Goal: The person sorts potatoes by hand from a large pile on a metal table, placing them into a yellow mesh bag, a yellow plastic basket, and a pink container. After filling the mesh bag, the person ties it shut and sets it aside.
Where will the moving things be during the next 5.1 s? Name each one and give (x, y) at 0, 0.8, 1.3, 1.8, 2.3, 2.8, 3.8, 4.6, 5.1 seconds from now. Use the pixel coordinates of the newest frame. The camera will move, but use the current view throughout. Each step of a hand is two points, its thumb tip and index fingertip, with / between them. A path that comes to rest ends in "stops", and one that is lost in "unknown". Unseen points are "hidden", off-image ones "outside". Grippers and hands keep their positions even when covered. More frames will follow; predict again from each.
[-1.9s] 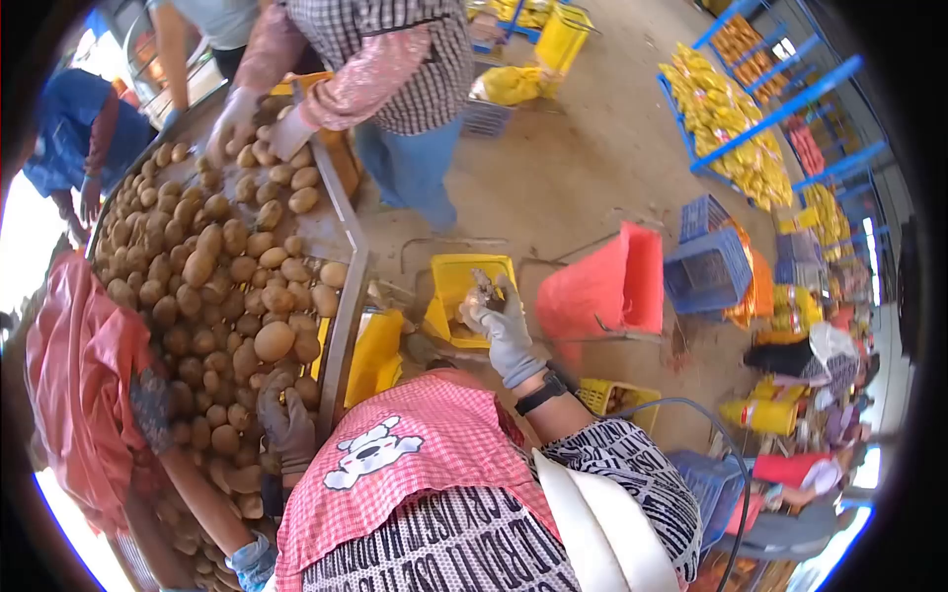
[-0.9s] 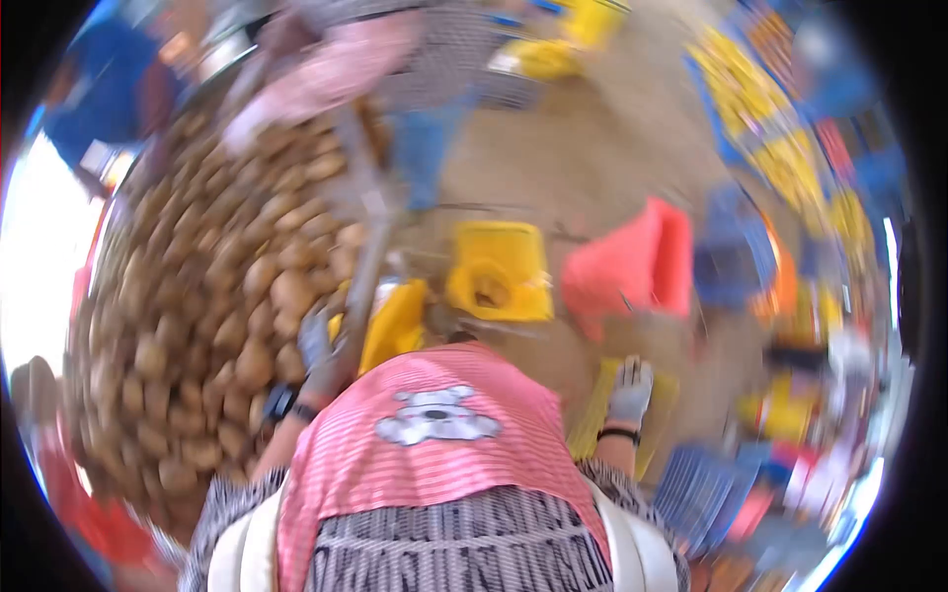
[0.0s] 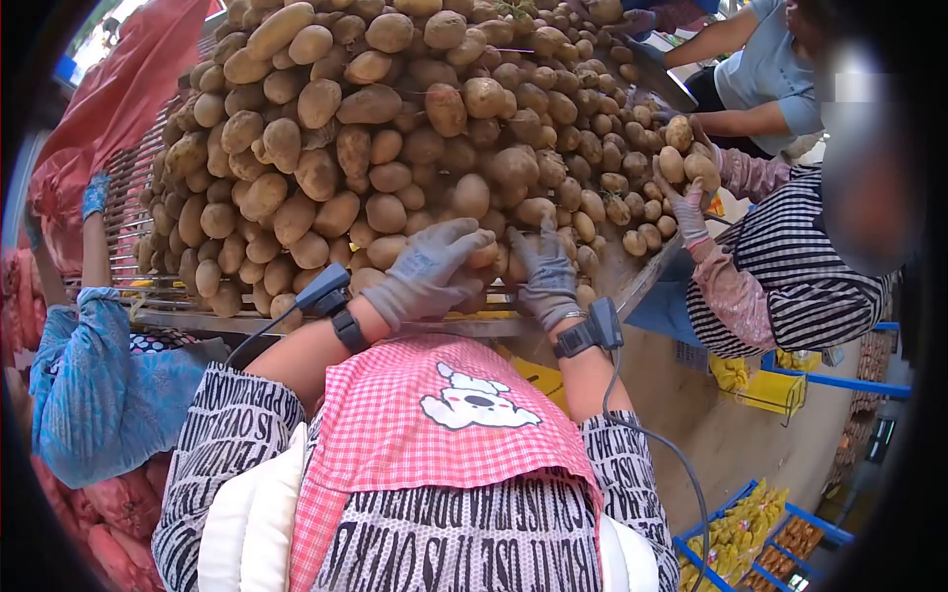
pair of round potatoes: hidden (539, 181) (505, 168) (598, 324) (559, 456) hidden hidden hidden hidden
handful of brown potatoes: (478, 249) (484, 241) (442, 175) (549, 255) (595, 429) hidden hidden hidden hidden
handful of tan potatoes: hidden hidden hidden hidden hidden hidden (433, 271) (585, 358) hidden
round brown potato: hidden hidden hidden hidden hidden hidden (501, 234) (565, 420) hidden
left hand: (475, 283)/(493, 243) (486, 272)/(503, 226) (408, 144)/(449, 160) (508, 204)/(565, 236) (595, 419)/(591, 414) (462, 330)/(470, 327) (441, 286)/(430, 249) (583, 323)/(598, 354) (522, 356)/(524, 359)
right hand: (521, 281)/(511, 230) (514, 184)/(529, 170) (492, 171)/(493, 161) (645, 347)/(604, 303) (578, 456)/(571, 444) (541, 339)/(540, 328) (520, 224)/(500, 218) (595, 422)/(574, 407) (570, 391)/(555, 381)

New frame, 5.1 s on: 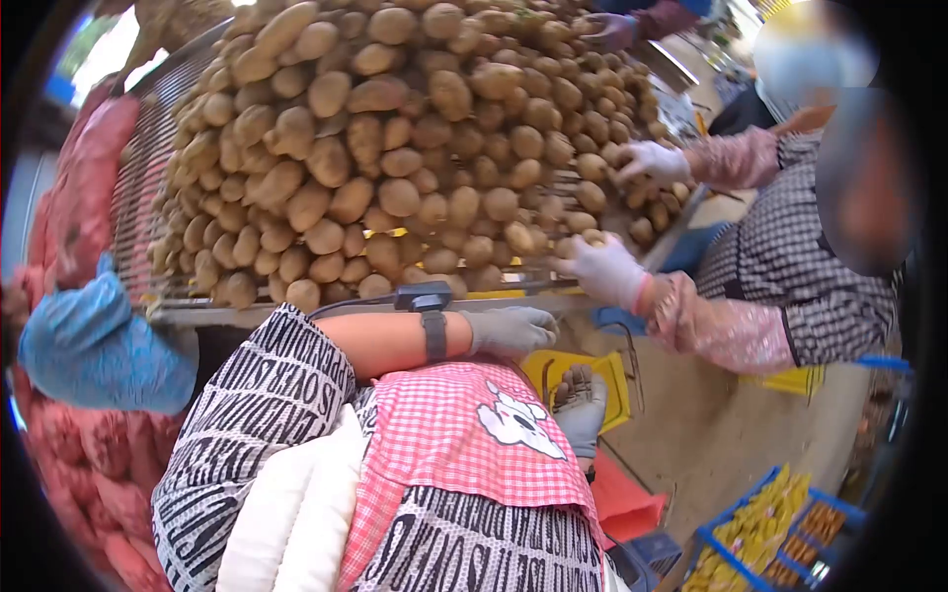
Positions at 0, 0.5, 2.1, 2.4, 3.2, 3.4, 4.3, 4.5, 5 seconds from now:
double handful of large potatoes: hidden (322, 244) (348, 237) (351, 238) (335, 225) (331, 223) (383, 226) (495, 258) (601, 404)
left hand: (547, 336)/(548, 339) (317, 286)/(290, 268) (320, 219)/(337, 225) (312, 217)/(315, 221) (279, 202)/(314, 196) (269, 194)/(312, 193) (313, 222)/(380, 194) (432, 233)/(501, 218) (625, 368)/(615, 378)
right hand: (595, 370)/(579, 361) (405, 227)/(406, 199) (378, 210)/(369, 192) (359, 211)/(363, 186) (360, 217)/(358, 211) (349, 208)/(351, 191) (398, 289)/(451, 200) (478, 324)/(568, 262) (606, 424)/(617, 420)

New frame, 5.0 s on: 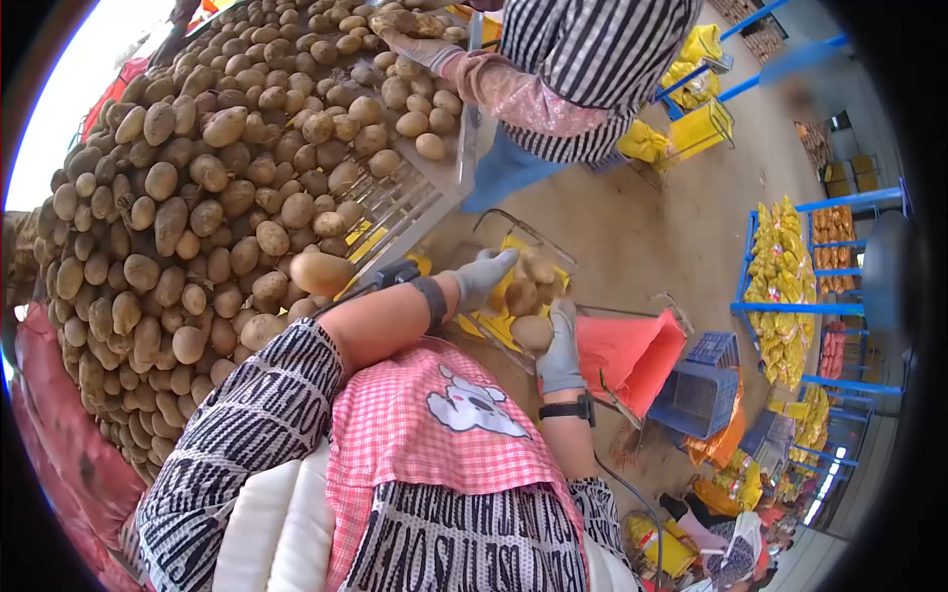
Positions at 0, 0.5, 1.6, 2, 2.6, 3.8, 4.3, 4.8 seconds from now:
long smooth potato: (321, 272) (321, 272) (369, 253) (456, 261) hidden hidden hidden hidden
oblong tan potato: hidden (254, 327) (225, 356) (239, 320) (512, 272) hidden hidden hidden
handful of oval potatoes: hidden hidden hidden hidden hidden hidden (158, 423) (120, 396)
pair of brown potatoes: hidden hidden hidden hidden hidden (217, 384) (203, 363) (143, 352)
left hand: (518, 250)/(523, 264) (394, 315)/(400, 309) (276, 352)/(230, 327) (252, 331)/(232, 303) (459, 280)/(463, 269) (213, 397)/(186, 396) (171, 412)/(148, 400) (108, 391)/(103, 379)
right hand: (548, 310)/(562, 296) (373, 272)/(372, 240) (333, 225)/(314, 237) (454, 219)/(417, 231) (564, 309)/(547, 309) (223, 394)/(198, 376) (183, 349)/(185, 345) (159, 362)/(132, 351)

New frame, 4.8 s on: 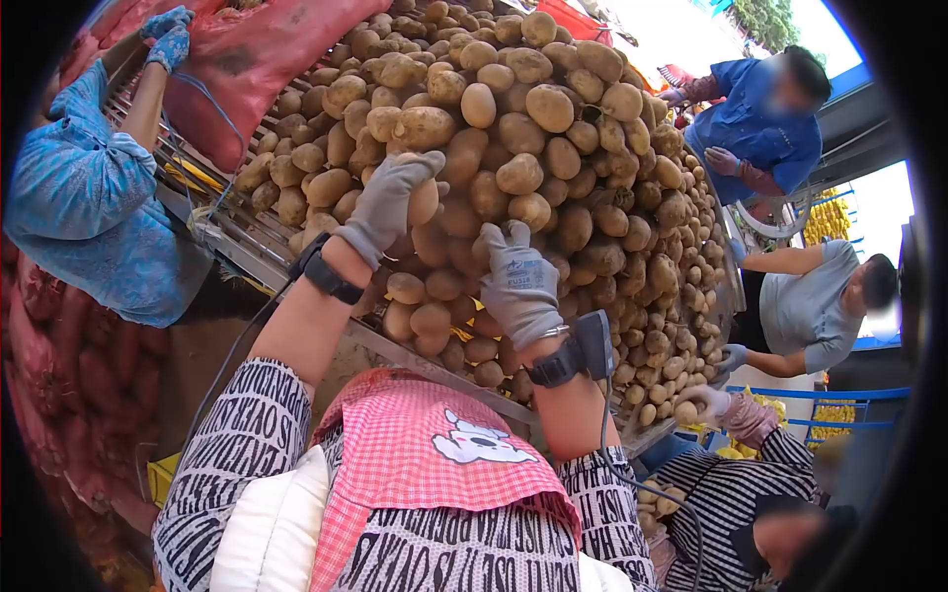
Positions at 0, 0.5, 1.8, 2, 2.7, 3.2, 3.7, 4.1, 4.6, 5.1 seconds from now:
handful of oval potatoes: (418, 197) (456, 185) (447, 194) (445, 185) (620, 513) hidden hidden hidden hidden hidden
pair of brown potatoes: (496, 252) (510, 303) (550, 410) (553, 408) (556, 533) hidden hidden hidden hidden hidden
pair of tan potatoes: hidden hidden hidden hidden hidden hidden hidden hidden (375, 283) (444, 233)
pair of brown potatoes: hidden hidden hidden hidden hidden hidden (550, 401) (469, 351) (513, 364) (499, 295)
left hand: (426, 178)/(431, 159) (473, 155)/(470, 159) (476, 187)/(469, 153) (458, 159)/(463, 154) (651, 503)/(624, 525) (600, 472)/(591, 477) (483, 383)/(476, 359) (413, 345)/(410, 315) (389, 279)/(383, 264) (452, 248)/(471, 210)
right hand: (490, 280)/(490, 229) (500, 314)/(523, 264) (570, 401)/(557, 377) (579, 400)/(551, 381) (576, 544)/(571, 526) (594, 517)/(586, 501) (585, 393)/(578, 378) (459, 391)/(453, 354) (516, 374)/(510, 343) (481, 283)/(498, 244)

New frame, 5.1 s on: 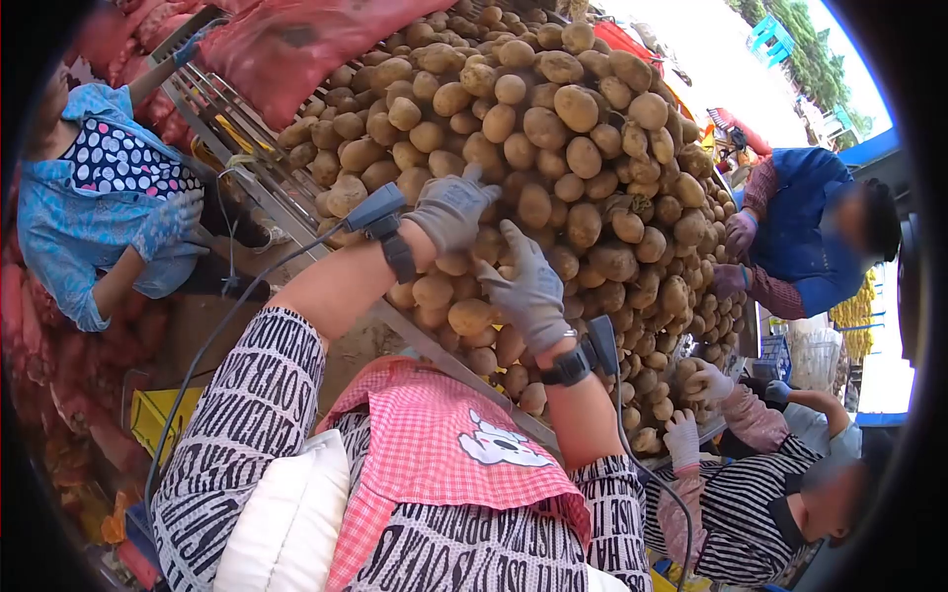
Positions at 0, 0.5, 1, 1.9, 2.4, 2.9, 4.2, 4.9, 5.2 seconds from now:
pair of tan potatoes: (462, 212) (387, 238) (548, 367) hidden hidden hidden hidden hidden hidden
pair of brown potatoes: (504, 275) (484, 246) (588, 455) hidden hidden hidden hidden hidden hidden
handful of tan potatoes: hidden hidden hidden hidden hidden (498, 139) (489, 170) (611, 478) (561, 544)
pair of light and dark potatoes: hidden hidden hidden hidden hidden hidden (609, 309) (552, 543) (533, 554)
left hand: (467, 227)/(492, 195) (369, 221)/(411, 216) (562, 332)/(593, 356) (570, 475)/(568, 474) (485, 273)/(499, 264) (533, 175)/(522, 103) (446, 131)/(511, 154) (653, 460)/(628, 491) (583, 561)/(576, 547)
right hand: (488, 259)/(511, 225) (477, 262)/(492, 219) (621, 454)/(592, 424) (567, 519)/(563, 504) (544, 370)/(539, 352) (530, 354)/(529, 335) (666, 334)/(627, 292) (561, 572)/(566, 541) (546, 580)/(543, 552)

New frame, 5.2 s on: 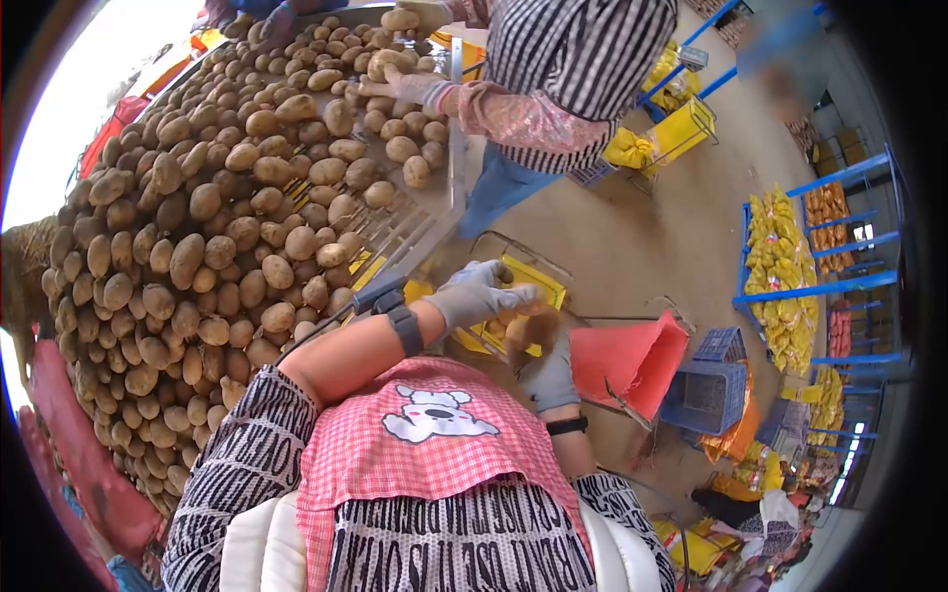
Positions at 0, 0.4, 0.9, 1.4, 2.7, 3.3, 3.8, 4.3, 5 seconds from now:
handful of tan potatoes: (515, 303) (550, 323) (550, 323) hidden hidden hidden hidden hidden hidden
pair of light and dark potatoes: (530, 334) (541, 379) hidden hidden hidden hidden hidden hidden hidden
handful of round potatoes: hidden hidden hidden hidden (151, 377) (159, 394) (144, 413) (337, 275) (534, 274)
lumpy brown potato: hidden hidden hidden hidden (242, 218) (242, 235) (295, 238) (485, 299) (550, 310)
left hand: (528, 294)/(519, 288) (541, 363)/(546, 338) (443, 310)/(452, 313) (337, 324)/(346, 321) (155, 373)/(153, 367) (159, 391)/(165, 379) (126, 431)/(132, 396) (274, 251)/(346, 240) (516, 273)/(516, 266)
right hand: (574, 322)/(535, 318) (559, 353)/(537, 352) (603, 491)/(594, 477) (437, 283)/(423, 301) (240, 210)/(240, 209) (232, 207)/(230, 220) (292, 207)/(279, 227) (506, 275)/(476, 279) (575, 303)/(558, 302)

